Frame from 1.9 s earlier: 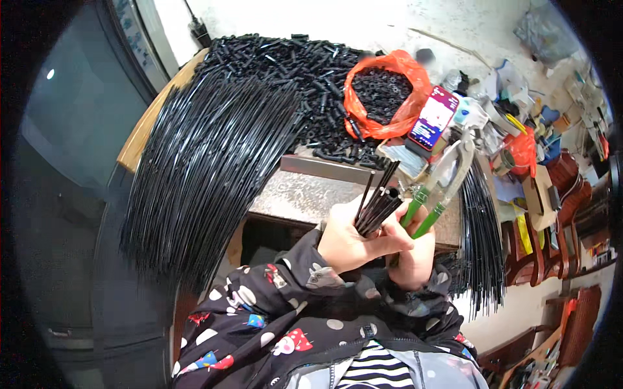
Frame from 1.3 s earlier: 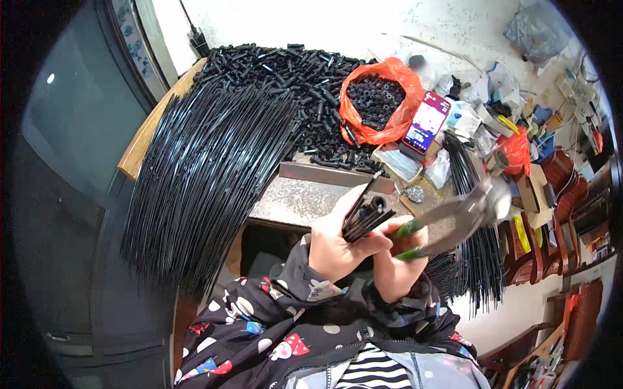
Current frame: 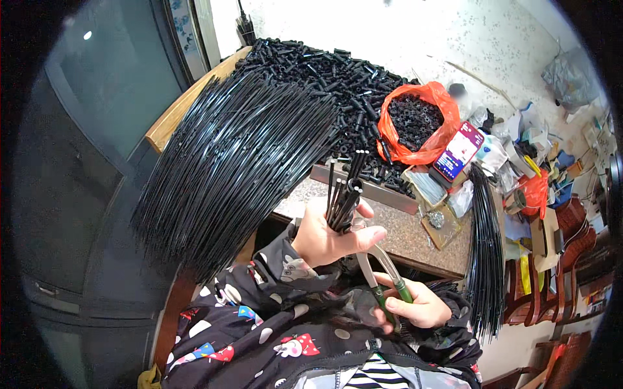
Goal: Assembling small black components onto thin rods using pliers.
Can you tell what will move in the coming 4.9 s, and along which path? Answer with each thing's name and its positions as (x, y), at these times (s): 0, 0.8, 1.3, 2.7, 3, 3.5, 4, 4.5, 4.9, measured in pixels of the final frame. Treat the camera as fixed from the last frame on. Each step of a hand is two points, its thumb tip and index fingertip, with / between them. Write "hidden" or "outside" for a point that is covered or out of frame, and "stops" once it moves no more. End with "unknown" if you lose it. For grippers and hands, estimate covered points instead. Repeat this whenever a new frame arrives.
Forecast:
green-handled pliers: (380, 270) (379, 268) (405, 240) (422, 230) stops
black rod bundle with tubular runner: (343, 204) (341, 205) (320, 217) (400, 244) (395, 263) (430, 228) (430, 229) (383, 252) (375, 273)
small black notched cap: hidden hidden hidden hidden hidden hidden (398, 166) (402, 225) (396, 253)
left hand: (379, 235)/(365, 220) (379, 231)/(363, 223) (349, 233)/(332, 229) (402, 244)/(403, 228) (408, 270)/(395, 262) (385, 186)/(388, 186) (395, 169)/(400, 165) (389, 224)/(403, 214) (379, 254)/(393, 250)
right hand: (389, 304)/(370, 277) (371, 290)/(370, 259) (407, 257)/(421, 254) (417, 236)/(415, 230) (427, 259)/(419, 254) (452, 220)/(448, 214) (455, 220)/(450, 216) (406, 241)/(408, 231) (403, 256)/(397, 237)

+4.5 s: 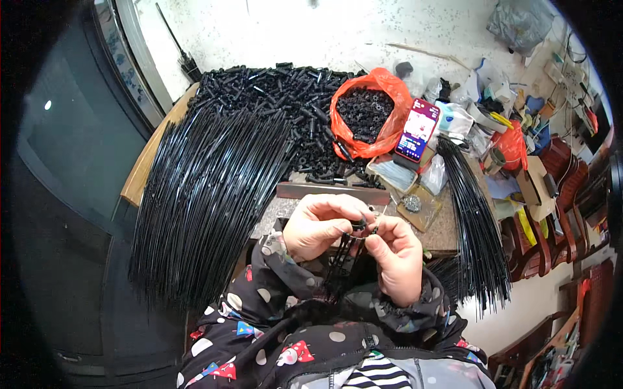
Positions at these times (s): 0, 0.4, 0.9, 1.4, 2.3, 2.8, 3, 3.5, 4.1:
green-handled pliers: (391, 221) (391, 221) (391, 221) (391, 221) (391, 221) (391, 221) (392, 224) (392, 229) (375, 251)
black rod bundle with tubular runner: (347, 257) (342, 279) (372, 245) (363, 250) (347, 267) (340, 266) (344, 260) (311, 248) (311, 231)
small black notched cap: (358, 226) (358, 255) (383, 220) (375, 224) (347, 251) (336, 249) (341, 240) (312, 240) hidden
left hand: (344, 228)/(356, 215) (340, 260)/(354, 254) (365, 231)/(361, 219) (359, 229)/(361, 219) (345, 264)/(360, 244) (329, 254)/(347, 252) (337, 249)/(350, 247) (338, 246)/(336, 244) (303, 204)/(331, 195)
right hand: (368, 240)/(369, 229) (367, 257)/(357, 238) (384, 228)/(384, 211) (378, 233)/(374, 215) (349, 267)/(366, 238) (354, 271)/(369, 246) (362, 258)/(374, 232) (400, 252)/(405, 232) (392, 291)/(395, 275)

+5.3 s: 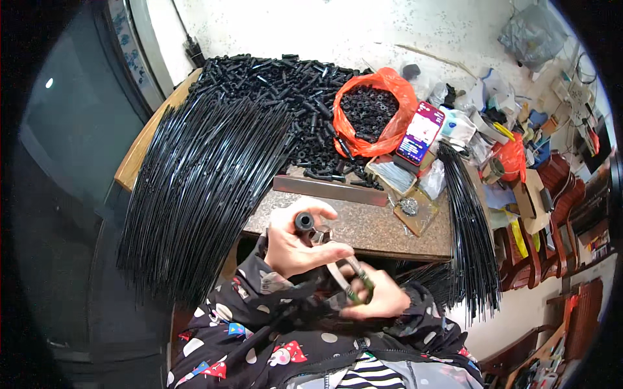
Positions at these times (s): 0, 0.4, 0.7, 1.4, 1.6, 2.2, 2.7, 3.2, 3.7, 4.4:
green-handled pliers: (341, 265) (358, 281) (351, 270) (340, 272) (366, 230) (389, 199) (390, 198) (444, 178) (423, 211) (361, 252)
black rod bundle with tubular runner: (308, 235) (319, 235) (304, 235) (311, 237) (299, 230) (305, 231) (304, 236) (324, 252) (350, 252) (293, 226)
small black notched cap: (305, 222) (321, 223) (304, 224) (308, 228) (295, 224) (303, 225) (303, 231) (324, 245) (348, 242) (293, 219)
left hand: (343, 250)/(332, 214) (356, 264)/(344, 221) (346, 261)/(336, 220) (341, 234)/(338, 221) (333, 228)/(323, 202) (341, 234)/(329, 204) (338, 236)/(330, 215) (355, 255)/(354, 235) (380, 259)/(365, 215) (333, 258)/(326, 190)
right hand: (349, 311)/(343, 284) (368, 324)/(358, 318) (364, 285)/(359, 265) (337, 307)/(329, 299) (364, 263)/(365, 257) (411, 217)/(408, 206) (408, 213)/(407, 205) (411, 199)/(417, 197) (365, 244)/(376, 235) (369, 288)/(359, 285)

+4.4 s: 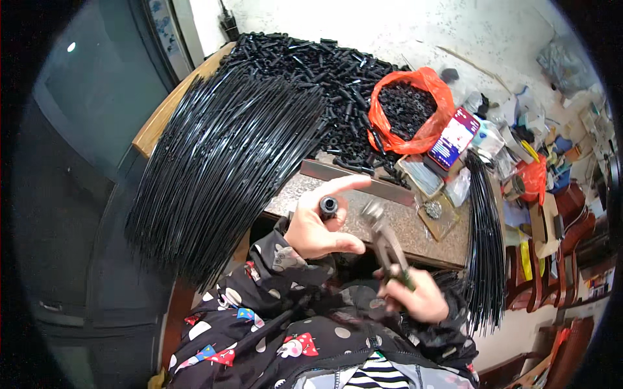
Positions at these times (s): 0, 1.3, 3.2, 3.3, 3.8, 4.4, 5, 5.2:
green-handled pliers: (387, 248) (374, 258) (396, 222) stops
black rod bundle with tubular runner: (328, 213) (335, 222) (485, 234) hidden hidden hidden hidden hidden
left hand: (364, 251)/(365, 181) (375, 223)/(369, 198) (315, 232)/(321, 224) (313, 234)/(319, 225) (280, 224)/(281, 215) (203, 143)/(197, 139) (187, 157)/(177, 159) (178, 153)/(171, 150)
right hand: (389, 284)/(379, 280) (374, 286)/(370, 254) (485, 242)/(502, 229) (465, 229)/(475, 212) (433, 221)/(442, 204) (441, 221)/(456, 197) (385, 235)/(380, 222) (391, 235)/(387, 222)

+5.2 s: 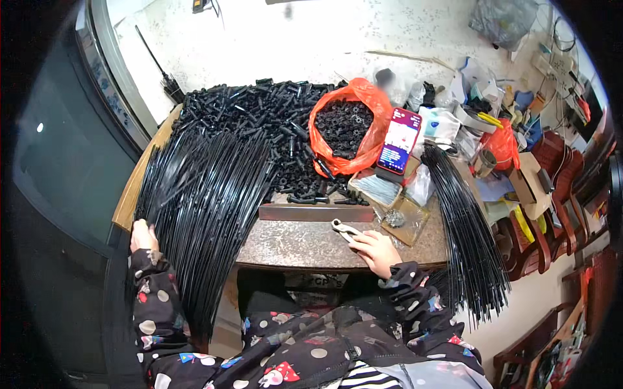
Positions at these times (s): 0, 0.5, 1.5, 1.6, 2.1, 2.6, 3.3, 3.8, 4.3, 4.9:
bunch of thin black rods: (161, 199) (101, 134) (201, 229) (242, 215) (210, 196) (241, 117) (248, 153) (265, 150) (330, 240) (319, 242)
left hand: (151, 226)/(144, 224) (106, 179)/(110, 192) (204, 254)/(204, 253) (234, 262)/(234, 259) (219, 249)/(223, 257) (263, 142)/(269, 149) (262, 160)/(271, 153) (285, 164)/(292, 145) (341, 266)/(346, 255) (328, 270)/(321, 238)
right hand: (361, 255)/(353, 245) (358, 257)/(351, 247) (314, 328)/(316, 322) (318, 330)/(325, 324) (352, 257)/(353, 244) (368, 252)/(358, 241) (362, 264)/(365, 238) (369, 271)/(373, 245) (356, 242)/(324, 245) (386, 193)/(326, 214)

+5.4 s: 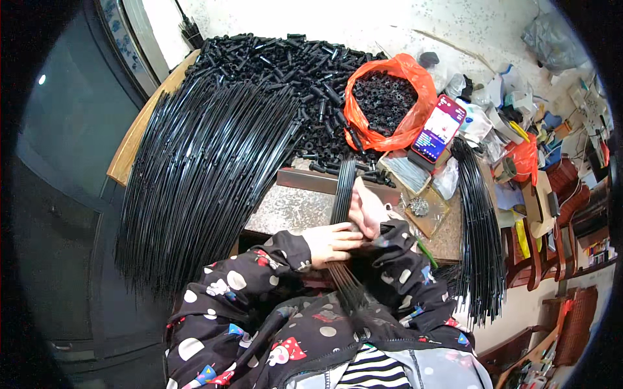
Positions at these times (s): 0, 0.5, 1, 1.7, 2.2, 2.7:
bunch of thin black rods: (340, 222) (336, 223) (345, 211) (341, 204) (341, 222) (339, 227)
left hand: (335, 262)/(353, 254) (348, 257)/(362, 242) (363, 256)/(378, 247) (358, 227)/(372, 219) (370, 245)/(381, 230) (365, 257)/(380, 240)
right hand: (358, 181)/(344, 189) (347, 252)/(336, 234) (390, 166)/(392, 160) (396, 212)/(391, 198) (393, 251)/(390, 230) (392, 249)/(380, 232)

